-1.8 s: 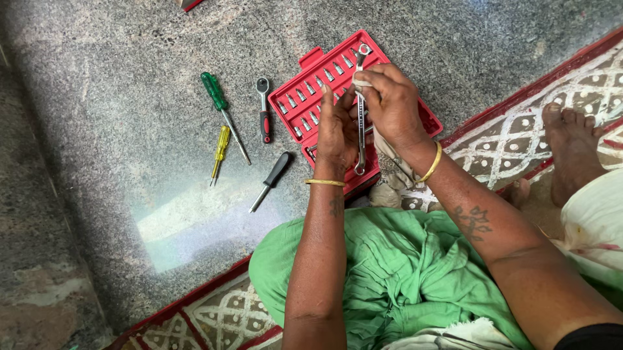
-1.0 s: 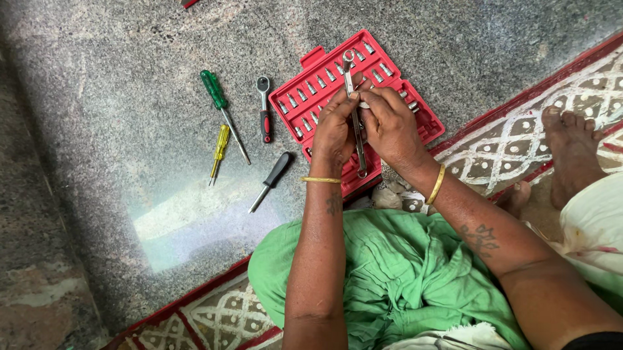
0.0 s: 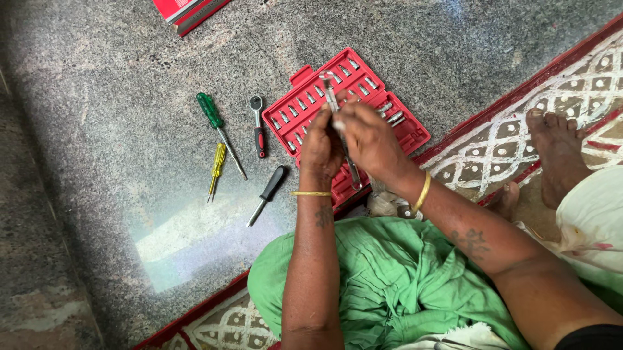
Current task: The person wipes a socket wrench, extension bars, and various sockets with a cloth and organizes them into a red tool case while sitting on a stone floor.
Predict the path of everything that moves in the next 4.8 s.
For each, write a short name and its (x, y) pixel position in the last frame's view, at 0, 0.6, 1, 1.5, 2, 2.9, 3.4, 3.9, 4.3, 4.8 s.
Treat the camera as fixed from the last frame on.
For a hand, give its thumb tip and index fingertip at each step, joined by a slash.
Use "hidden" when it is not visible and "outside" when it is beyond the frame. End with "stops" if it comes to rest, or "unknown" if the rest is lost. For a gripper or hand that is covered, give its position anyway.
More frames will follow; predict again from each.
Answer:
silver double-ended ring spanner: (341, 129) (345, 128) (332, 124) (329, 125) (329, 127) (330, 126) (323, 127) (308, 126) (302, 124) (300, 123)
off-white patterned cloth: (383, 194) (378, 184) (378, 194) (377, 204) (377, 205) (380, 200) (379, 192) (375, 181) (378, 185) (372, 185)
left hand: (324, 106)/(344, 97) (330, 104)/(347, 92) (319, 99)/(336, 88) (317, 99)/(330, 88) (316, 102)/(330, 92) (313, 104)/(330, 94) (302, 103)/(318, 92) (274, 110)/(284, 97) (271, 110)/(281, 96) (268, 105)/(281, 86)
right hand: (343, 129)/(336, 117) (348, 115)/(339, 102) (344, 133)/(336, 121) (341, 154)/(335, 144) (341, 155)/(336, 144) (340, 144)/(335, 137) (344, 149)/(339, 139) (347, 149)/(335, 137) (348, 152)/(336, 147) (341, 160)/(335, 160)

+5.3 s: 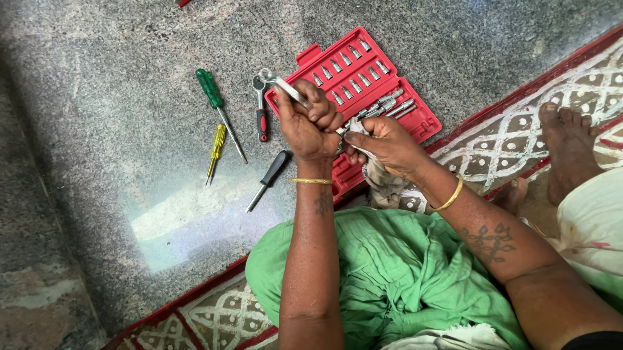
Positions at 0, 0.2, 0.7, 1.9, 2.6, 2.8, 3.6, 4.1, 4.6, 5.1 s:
silver double-ended ring spanner: (313, 110) (323, 103) (340, 109) (362, 118) (320, 122) (315, 127) (322, 128) (323, 119) (422, 103) (386, 88)
off-white patterned cloth: (379, 175) (379, 176) (382, 175) (401, 170) (388, 182) (382, 183) (386, 190) (393, 172) (420, 142) (406, 177)
left hand: (272, 88)/(309, 100) (296, 83)/(331, 86) (316, 80)/(334, 79) (338, 90)/(349, 88) (260, 96)/(286, 105) (248, 94)/(278, 118) (248, 92)/(278, 101) (248, 98)/(274, 101) (392, 129)/(383, 159) (383, 137)/(368, 134)
right hand: (351, 135)/(349, 145) (349, 132)/(351, 143) (354, 127)/(350, 136) (365, 119)/(357, 126) (349, 132)/(357, 152) (355, 139)/(351, 155) (355, 136)/(362, 161) (366, 120)/(367, 123) (491, 49)/(466, 54) (375, 97)/(366, 95)

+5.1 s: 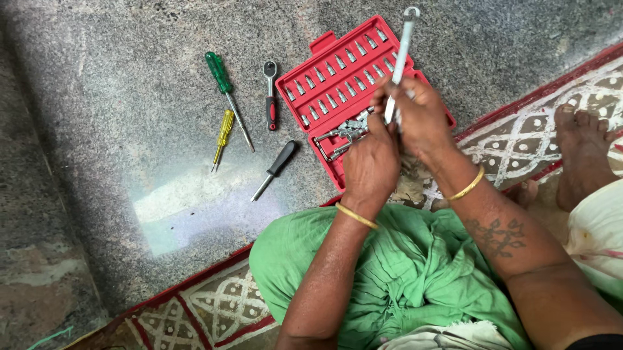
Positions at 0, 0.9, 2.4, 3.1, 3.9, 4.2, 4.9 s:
silver double-ended ring spanner: (397, 80) (398, 89) (302, 111) (370, 135) (381, 146) stops
off-white patterned cloth: (413, 173) (410, 133) (398, 166) (440, 157) (445, 156) (438, 144) (413, 160)
black-handled socket driver: (274, 171) (274, 171) (274, 171) (274, 171) (279, 156) (276, 162) (323, 130)
left hand: (391, 131)/(375, 127) (388, 138)/(376, 132) (287, 101)/(287, 92) (343, 155)/(333, 155) (288, 145)/(278, 136) (278, 163)/(268, 153) (315, 115)/(320, 115)
right hand: (385, 89)/(375, 86) (417, 39)/(403, 42) (370, 131)/(362, 123) (435, 106)/(430, 99) (435, 95)/(442, 83) (458, 90)/(461, 56) (427, 115)/(434, 99)

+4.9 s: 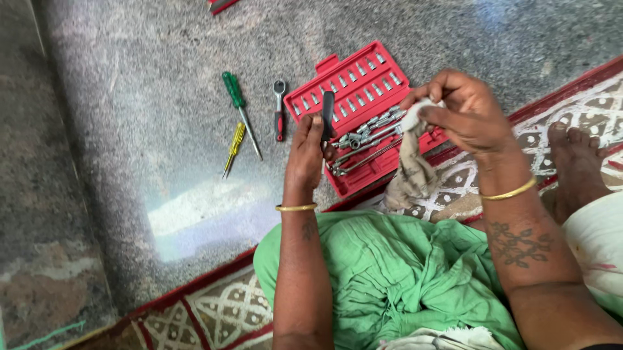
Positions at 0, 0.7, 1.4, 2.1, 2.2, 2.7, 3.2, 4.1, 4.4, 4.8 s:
off-white patterned cloth: (412, 160) (394, 178) (401, 148) (399, 154) (399, 150) (397, 168) (394, 154) (397, 188) (398, 167) (398, 161)
black-handled socket driver: (327, 131) (340, 120) (367, 121) (368, 115) (369, 117) (374, 121) (371, 121) (355, 120) (368, 119) (368, 120)
left hand: (320, 121)/(326, 121) (334, 119)/(339, 98) (370, 130)/(362, 100) (366, 133)/(351, 88) (369, 134)/(351, 88) (370, 122)/(370, 117) (371, 121)/(371, 128) (352, 111)/(361, 99) (367, 113)/(365, 93) (362, 118)/(370, 93)
right hand: (424, 119)/(430, 104) (359, 131)/(345, 118) (379, 84)/(378, 70) (385, 91)/(381, 80) (388, 89)/(387, 73) (401, 85)/(381, 87) (385, 90)/(381, 73) (365, 115)/(354, 95) (381, 96)/(373, 78) (378, 92)/(366, 77)

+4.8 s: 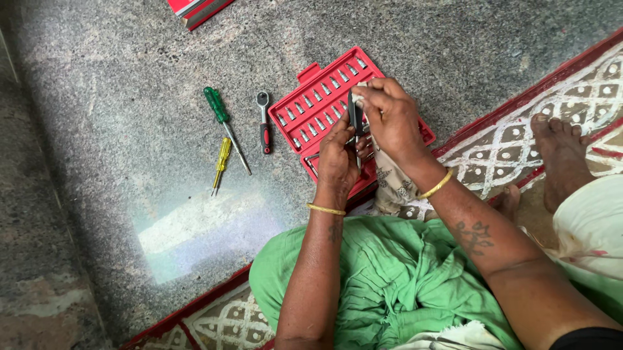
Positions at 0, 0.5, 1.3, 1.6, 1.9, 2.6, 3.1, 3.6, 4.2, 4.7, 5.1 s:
off-white patterned cloth: (387, 170) (387, 177) (392, 176) (392, 176) (388, 191) (388, 193) (396, 181) (379, 206) (387, 173) (403, 167) (402, 153)
black-handled socket driver: (356, 132) (354, 132) (358, 127) (358, 128) (355, 123) (355, 130) (351, 129) (337, 119) (345, 120) (373, 140) (352, 127)
left hand: (351, 129)/(357, 105) (349, 128)/(354, 105) (360, 134)/(340, 107) (364, 136)/(356, 115) (362, 137)/(350, 114) (363, 138)/(349, 116) (358, 136)/(346, 116) (331, 120)/(334, 112) (318, 114)/(325, 119) (368, 158)/(357, 152) (355, 131)/(357, 145)
right hand: (364, 104)/(352, 91) (360, 109)/(348, 101) (370, 108)/(361, 98) (366, 109)/(358, 99) (356, 129)/(350, 121) (355, 127)/(348, 118) (361, 132)/(354, 121) (349, 137)/(339, 112) (363, 123)/(357, 105) (384, 104)/(378, 90) (401, 83)/(400, 71)

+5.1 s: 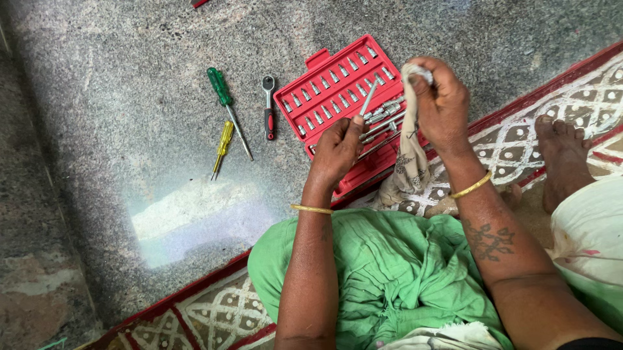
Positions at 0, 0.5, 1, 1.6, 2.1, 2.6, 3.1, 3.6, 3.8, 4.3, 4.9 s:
off-white patterned cloth: (410, 146) (399, 180) (399, 173) (400, 166) (398, 167) (400, 155) (398, 184) (398, 177) (401, 168) (401, 162) (399, 158)
black-handled socket driver: (360, 117) (366, 118) (370, 118) (373, 119) (374, 118) (375, 121) (364, 121) (361, 120) (367, 125) stops
left hand: (363, 121)/(364, 135) (361, 118)/(373, 126) (362, 119)/(370, 130) (356, 116)/(382, 139) (371, 120)/(371, 131) (366, 122)/(381, 140) (353, 119)/(371, 131) (352, 121)/(365, 133) (356, 122)/(371, 141) (361, 123)/(376, 142) (358, 125)/(370, 145)
right hand: (414, 74)/(414, 61) (370, 118)/(367, 108) (376, 109)/(373, 99) (378, 108)/(381, 81) (376, 109)/(376, 92) (392, 87)/(388, 74) (375, 109)/(369, 98) (369, 112)/(366, 105) (376, 99)/(374, 92) (382, 95)/(380, 89) (386, 95)/(380, 87)

